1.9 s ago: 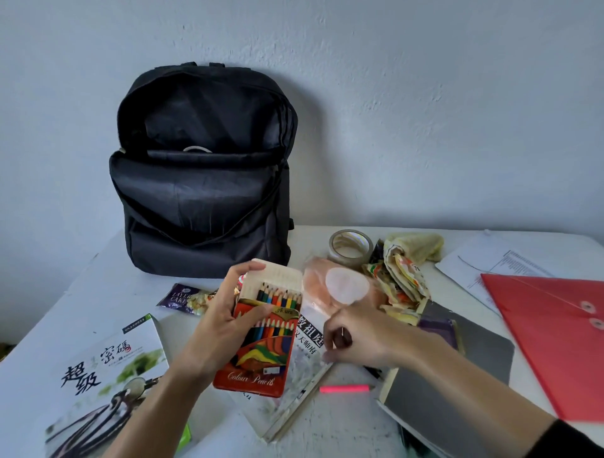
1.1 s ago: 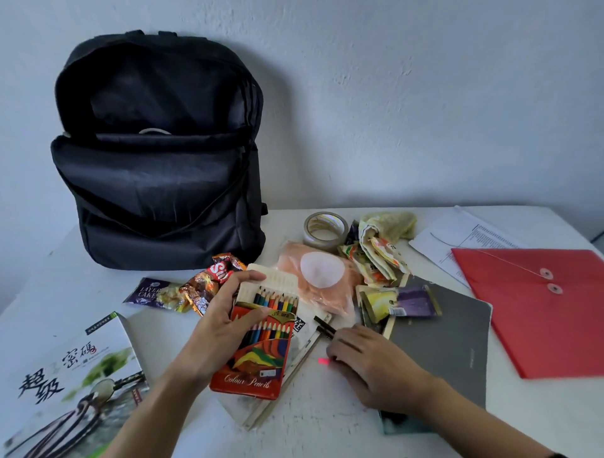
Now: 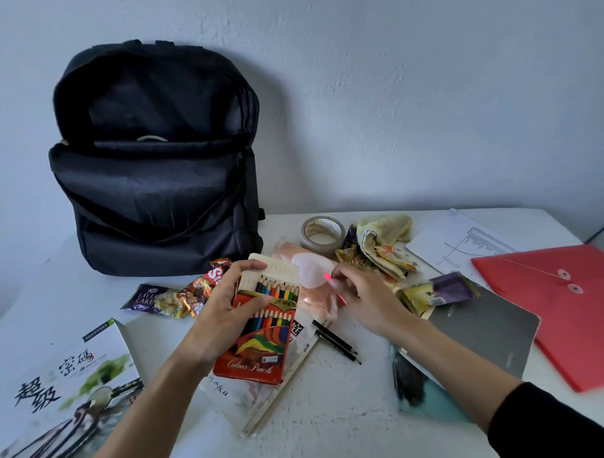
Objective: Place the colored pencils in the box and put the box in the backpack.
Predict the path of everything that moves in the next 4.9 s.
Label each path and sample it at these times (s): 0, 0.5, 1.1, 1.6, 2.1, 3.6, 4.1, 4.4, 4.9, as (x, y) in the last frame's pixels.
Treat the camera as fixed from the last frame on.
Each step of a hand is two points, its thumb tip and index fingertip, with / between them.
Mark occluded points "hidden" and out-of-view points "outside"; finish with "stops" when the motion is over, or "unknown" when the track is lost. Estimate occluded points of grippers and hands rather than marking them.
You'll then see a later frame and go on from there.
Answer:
red colored pencil box: (260, 330) (246, 329) (256, 339) (259, 340) (258, 330) (265, 333) (261, 315) (262, 313) (248, 331)
pink pencil: (335, 288) (341, 245) (254, 272) (243, 287) (241, 290) (261, 291) (258, 266) (257, 266) (233, 288)
black pencil: (337, 348) (337, 348) (337, 348) (337, 348) (337, 348) (259, 275) (253, 262) hidden hidden
left hand: (269, 294)/(265, 269) (255, 292)/(250, 266) (264, 305)/(250, 263) (270, 302)/(249, 253) (269, 292)/(251, 250) (278, 292)/(268, 254) (273, 277)/(250, 230) (274, 276)/(251, 231) (256, 291)/(245, 258)
right hand: (329, 278)/(333, 286) (336, 228)/(337, 240) (267, 249)/(272, 256) (242, 282)/(266, 259) (293, 237)/(289, 243) (261, 261)/(270, 257) (260, 245)/(254, 244) (273, 240)/(272, 242) (345, 333)/(337, 324)

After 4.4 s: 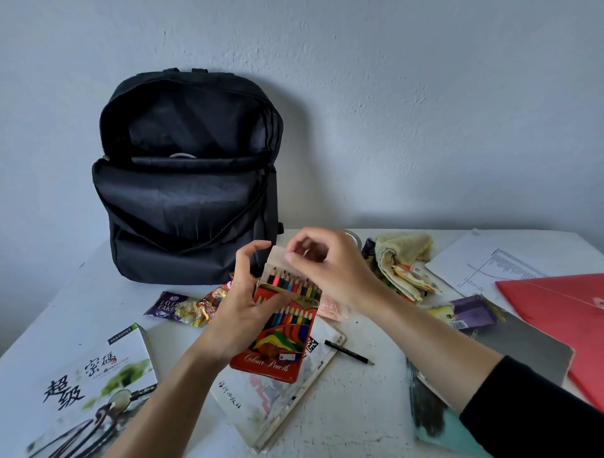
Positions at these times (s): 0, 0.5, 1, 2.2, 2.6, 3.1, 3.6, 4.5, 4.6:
red colored pencil box: (277, 328) (263, 345) (259, 346) (267, 319) (272, 327) (279, 307) (272, 303) (277, 281) (283, 281)
pink pencil: (276, 281) (258, 296) (257, 294) hidden (269, 276) hidden hidden hidden hidden
black pencil: (349, 353) (344, 353) (317, 270) hidden hidden hidden hidden hidden hidden
left hand: (291, 292)/(270, 246) (272, 306)/(263, 272) (268, 298)/(261, 269) (276, 273)/(257, 229) (284, 280)/(262, 235) (275, 277)/(264, 254) (270, 255)/(259, 232) (269, 237)/(269, 245) (273, 238)/(276, 244)
right hand: (291, 256)/(290, 258) (360, 353)/(352, 343) (323, 266)/(315, 276) (245, 264)/(251, 243) (258, 254)/(265, 238) (285, 254)/(282, 249) (284, 263)/(286, 251) (283, 244)/(281, 237) (285, 236)/(285, 229)

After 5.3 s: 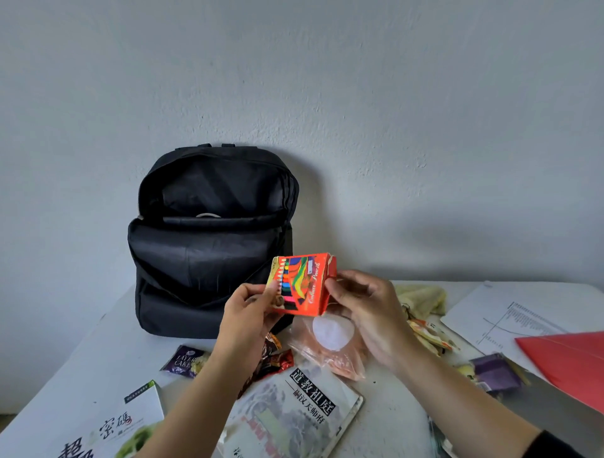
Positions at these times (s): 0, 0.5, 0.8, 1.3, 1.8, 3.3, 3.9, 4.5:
red colored pencil box: (301, 284) (304, 284) (297, 281) (295, 279) (290, 282) (305, 278) (312, 277) (316, 277)
left hand: (274, 285)/(275, 293) (274, 296)/(275, 300) (267, 291)/(272, 293) (264, 289)/(274, 286) (257, 291)/(264, 284) (309, 286)/(292, 255) (336, 307)/(303, 250) (335, 315)/(309, 251)
right hand: (328, 286)/(324, 276) (336, 277)/(329, 266) (328, 278)/(329, 249) (322, 281)/(324, 261) (320, 287)/(321, 267) (325, 280)/(323, 269) (329, 284)/(338, 277) (337, 278)/(355, 282)

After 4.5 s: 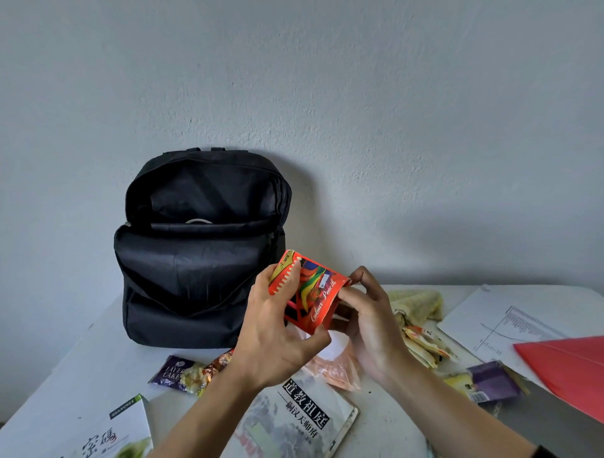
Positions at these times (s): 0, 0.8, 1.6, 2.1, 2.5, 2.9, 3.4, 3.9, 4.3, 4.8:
red colored pencil box: (308, 289) (304, 290) (299, 282) (307, 279) (297, 292) (284, 298) (211, 244) (176, 209) (155, 247) (210, 206)
black backpack: (201, 247) (201, 247) (201, 247) (201, 247) (201, 247) (201, 247) (201, 247) (194, 252) (186, 250) (187, 249)
left hand: (326, 329)/(300, 260) (328, 331)/(299, 260) (285, 279)/(267, 238) (276, 269)/(278, 262) (277, 263)/(283, 258) (267, 269)/(270, 263) (173, 228)/(176, 229) (154, 271)/(151, 267) (150, 275)/(154, 261) (167, 259)/(176, 245)
right hand: (329, 290)/(348, 294) (314, 305)/(325, 275) (322, 277)/(314, 299) (329, 294)/(325, 292) (320, 309)/(318, 297) (292, 290)/(299, 266) (227, 239)/(229, 222) (190, 209)/(195, 194) (171, 244)/(153, 240) (228, 199)/(223, 186)

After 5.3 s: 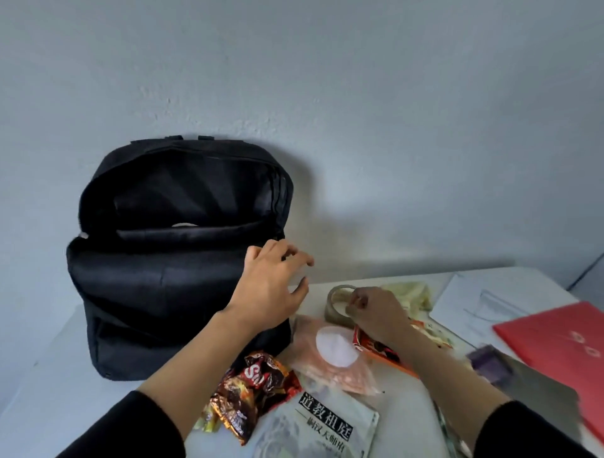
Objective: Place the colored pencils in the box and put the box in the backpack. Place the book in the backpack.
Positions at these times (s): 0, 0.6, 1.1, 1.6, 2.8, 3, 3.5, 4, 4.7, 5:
red colored pencil box: (379, 351) (369, 327) (258, 276) (229, 252) (163, 215) (168, 211) (137, 239) (135, 246) (160, 250) (160, 250)
roll of clear tape: (342, 305) (340, 273) (189, 235) (168, 241) hidden hidden hidden hidden hidden hidden
black backpack: (181, 257) (199, 257) (205, 267) (196, 265) (194, 264) (192, 262) (194, 262) (198, 257) stops
left hand: (306, 279)/(310, 264) (268, 250)/(271, 242) (170, 293)/(165, 265) (156, 278)/(160, 261) (157, 291)/(159, 247) (124, 279)/(103, 247) (131, 284)/(118, 254) (126, 278)/(119, 249) outside outside
right hand: (348, 308)/(346, 305) (354, 263)/(349, 264) (177, 215)/(206, 212) (149, 221)/(169, 224) (168, 174)/(157, 179) (178, 178)/(174, 181) (134, 233)/(142, 229) (140, 235)/(145, 237) outside/(144, 426) outside/(140, 436)

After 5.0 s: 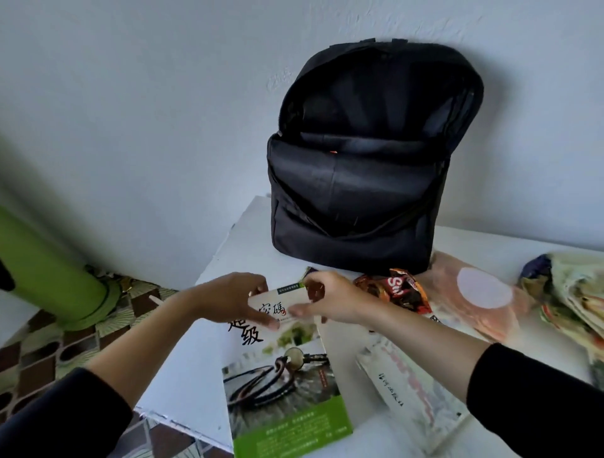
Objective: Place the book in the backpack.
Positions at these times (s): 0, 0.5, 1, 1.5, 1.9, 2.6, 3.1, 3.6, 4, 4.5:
white and green book: (281, 373) (338, 195) (421, 100) (399, 101) (386, 139) (405, 162) (405, 156) (405, 156) hidden hidden
white book with black title block: (420, 385) (420, 385) (420, 385) (420, 385) (420, 385) (420, 385) (420, 385) (441, 387) (455, 393) (490, 350)
black backpack: (366, 161) (366, 161) (355, 184) (355, 183) (356, 171) (357, 164) stops
left hand: (278, 327)/(263, 303) (310, 83)/(320, 124) (341, 118)/(321, 142) (358, 188)/(367, 158) (359, 170)/(370, 140) (386, 184)/(393, 167) (428, 317)/(417, 300) (436, 342)/(409, 316) (445, 364)/(417, 321) (470, 314)/(481, 291)
right hand: (284, 309)/(297, 289) (382, 131)/(379, 128) (503, 31)/(496, 37) (473, 45)/(464, 54) (425, 105)/(428, 96) (450, 164)/(442, 166) (465, 311)/(449, 303) (457, 345)/(478, 322) (462, 353)/(478, 320) (501, 324)/(496, 300)

